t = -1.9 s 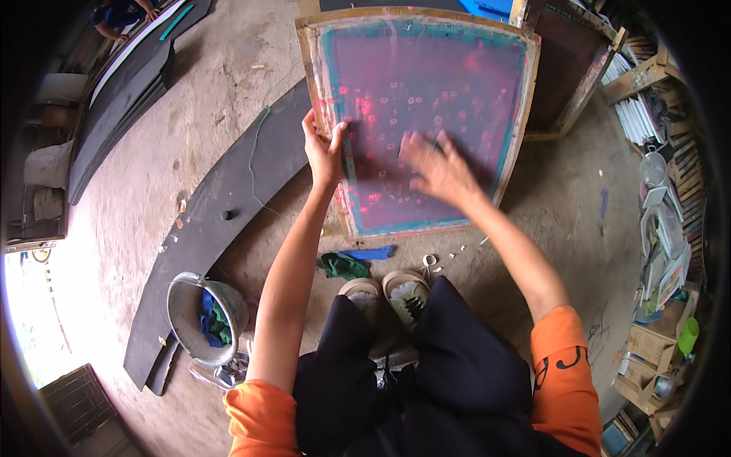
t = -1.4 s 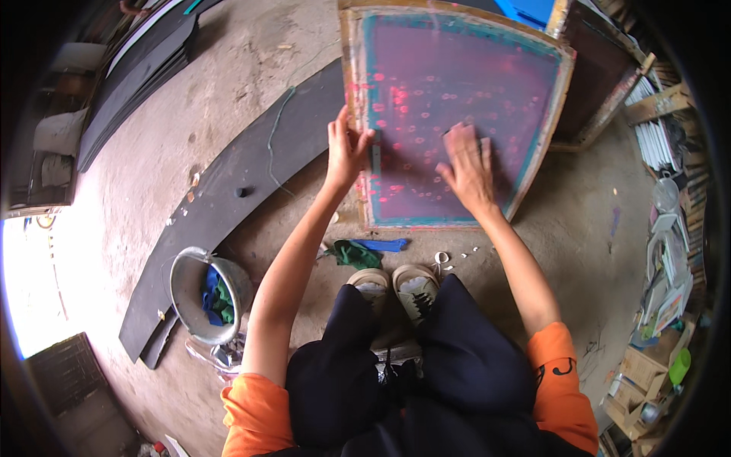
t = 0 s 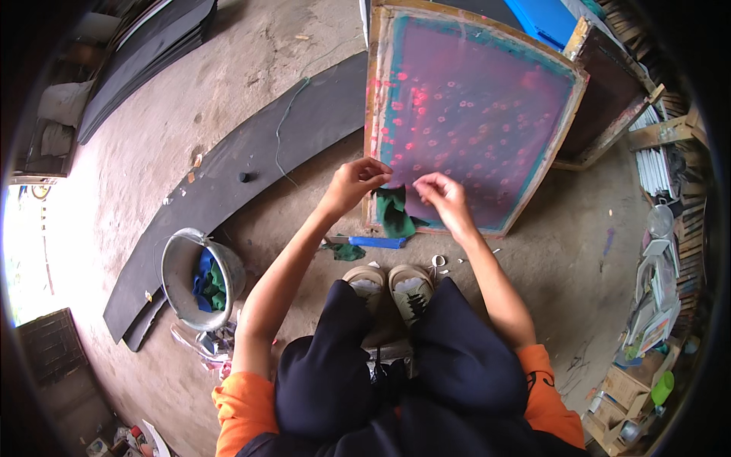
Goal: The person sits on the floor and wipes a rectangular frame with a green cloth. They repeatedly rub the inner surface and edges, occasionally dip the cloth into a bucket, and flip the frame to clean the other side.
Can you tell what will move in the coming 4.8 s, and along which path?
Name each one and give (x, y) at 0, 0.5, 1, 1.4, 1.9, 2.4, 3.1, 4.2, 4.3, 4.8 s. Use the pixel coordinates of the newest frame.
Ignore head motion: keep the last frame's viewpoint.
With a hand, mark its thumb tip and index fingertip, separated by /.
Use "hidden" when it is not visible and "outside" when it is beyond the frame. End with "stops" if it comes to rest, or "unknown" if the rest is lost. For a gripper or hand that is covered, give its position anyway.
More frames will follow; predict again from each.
green cloth: (394, 213) (387, 229) (384, 221) (514, 95) (461, 96) (494, 88) (464, 87) (417, 154) (428, 182) (429, 173)
left hand: (386, 180)/(386, 174) (378, 189)/(380, 180) (366, 187)/(367, 179) (367, 94)/(356, 84) (370, 91)/(358, 84) (367, 91)/(354, 81) (372, 90)/(360, 82) stops
right hand: (421, 184)/(416, 184) (386, 230)/(390, 214) (399, 219)/(401, 213) (526, 103)/(532, 94) (451, 122)/(457, 92) (487, 107)/(492, 80) (450, 108)/(466, 75) (406, 192)/(415, 144) (426, 214)/(425, 175) (428, 202)/(421, 161)

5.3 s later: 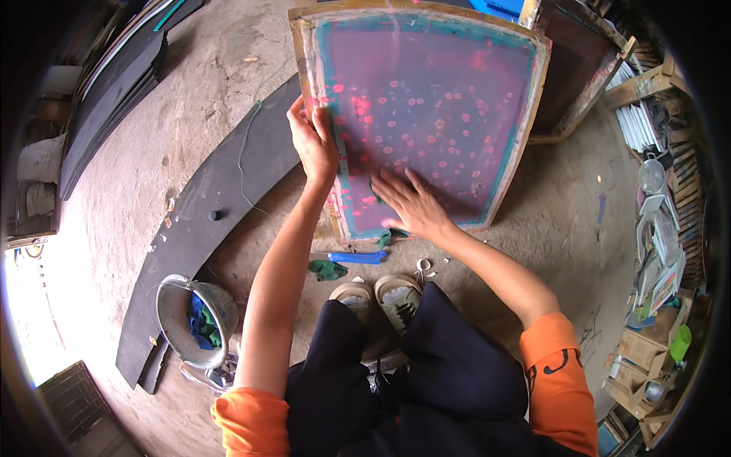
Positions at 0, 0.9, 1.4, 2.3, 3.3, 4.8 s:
green cloth: (379, 192) (404, 57) (439, 89) (419, 194) (363, 130) (339, 259)
left hand: (320, 105)/(305, 98) (326, 107)/(307, 103) (346, 111)/(308, 101) (336, 112)/(305, 102) (338, 164)/(329, 157) (322, 254)/(330, 248)
right hand: (384, 228)/(373, 184) (384, 88)/(410, 41) (422, 127)/(437, 83) (414, 212)/(417, 178) (374, 155)/(366, 126) (407, 231)/(407, 225)

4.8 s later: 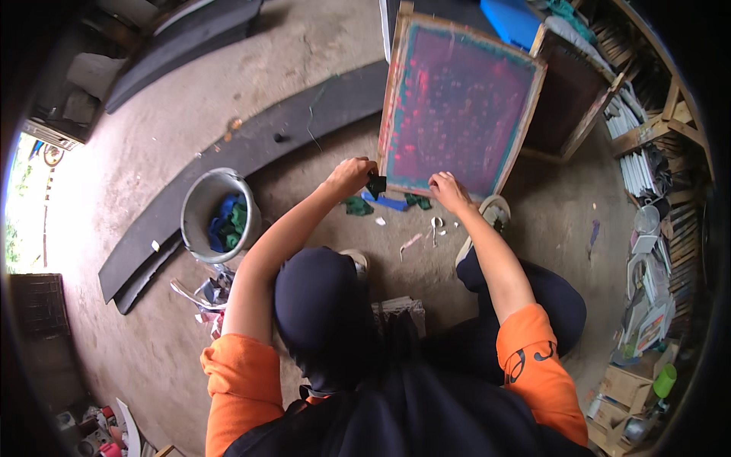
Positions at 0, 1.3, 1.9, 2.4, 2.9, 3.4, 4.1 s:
green cloth: (376, 184) (390, 170) (374, 183) (381, 165) (373, 148) (380, 151) (431, 141)
small white plastic cup: (347, 165) (347, 165) (347, 165) (355, 160) (356, 142) (370, 144) (359, 163)
left hand: (364, 175)/(371, 174) (385, 172)/(382, 173) (356, 174)/(348, 166) (363, 169)/(355, 155) (356, 157)/(354, 135) (362, 156)/(365, 137) (358, 175)/(360, 163)
right hand: (431, 185)/(431, 181) (401, 163)/(402, 160) (372, 173)/(375, 171) (383, 158)/(379, 157) (380, 144)/(371, 139) (387, 147)/(379, 143) (425, 170)/(416, 143)

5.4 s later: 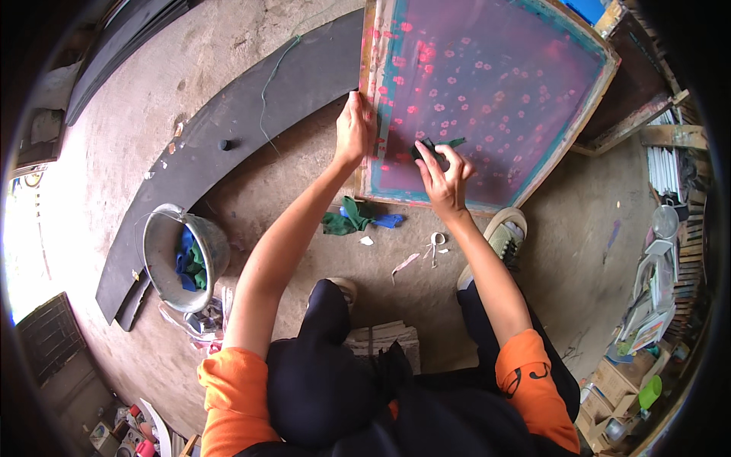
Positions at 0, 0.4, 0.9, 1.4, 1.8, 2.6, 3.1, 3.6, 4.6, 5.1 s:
wooden screen-printing frame with pink mesh: (477, 97) (473, 95) (476, 92) (488, 85) (487, 89) (487, 80) (477, 84) (476, 92) (465, 101) (467, 100)
green cloth: (434, 150) (435, 112) (426, 117) (448, 153) (454, 147) (438, 107) (470, 61) (467, 136) (465, 143) (475, 126)
left hand: (352, 93)/(368, 109) (355, 96)/(368, 118) (356, 97)/(368, 117) (362, 99)/(372, 117) (361, 97)/(372, 115) (367, 99)/(376, 115) (361, 100)/(370, 117) (354, 99)/(368, 116) (342, 98)/(353, 117) (341, 97)/(351, 115)
right hand: (420, 167)/(421, 145) (425, 138)/(422, 134) (428, 142)/(425, 140) (434, 171)/(431, 172) (440, 163)/(436, 162) (431, 126)/(425, 125) (439, 89)/(442, 92) (438, 144)/(443, 148) (428, 169)/(454, 145) (416, 187)/(446, 159)

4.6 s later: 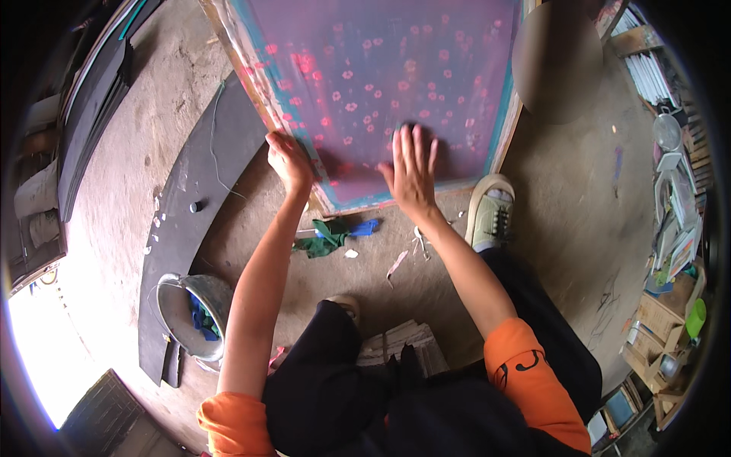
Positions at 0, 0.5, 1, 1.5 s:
green cloth: (409, 127) (410, 106) (412, 82) (413, 56)
right hand: (382, 166)/(396, 133) (376, 189)/(395, 151) (379, 134)/(388, 89) (422, 96)/(402, 69)

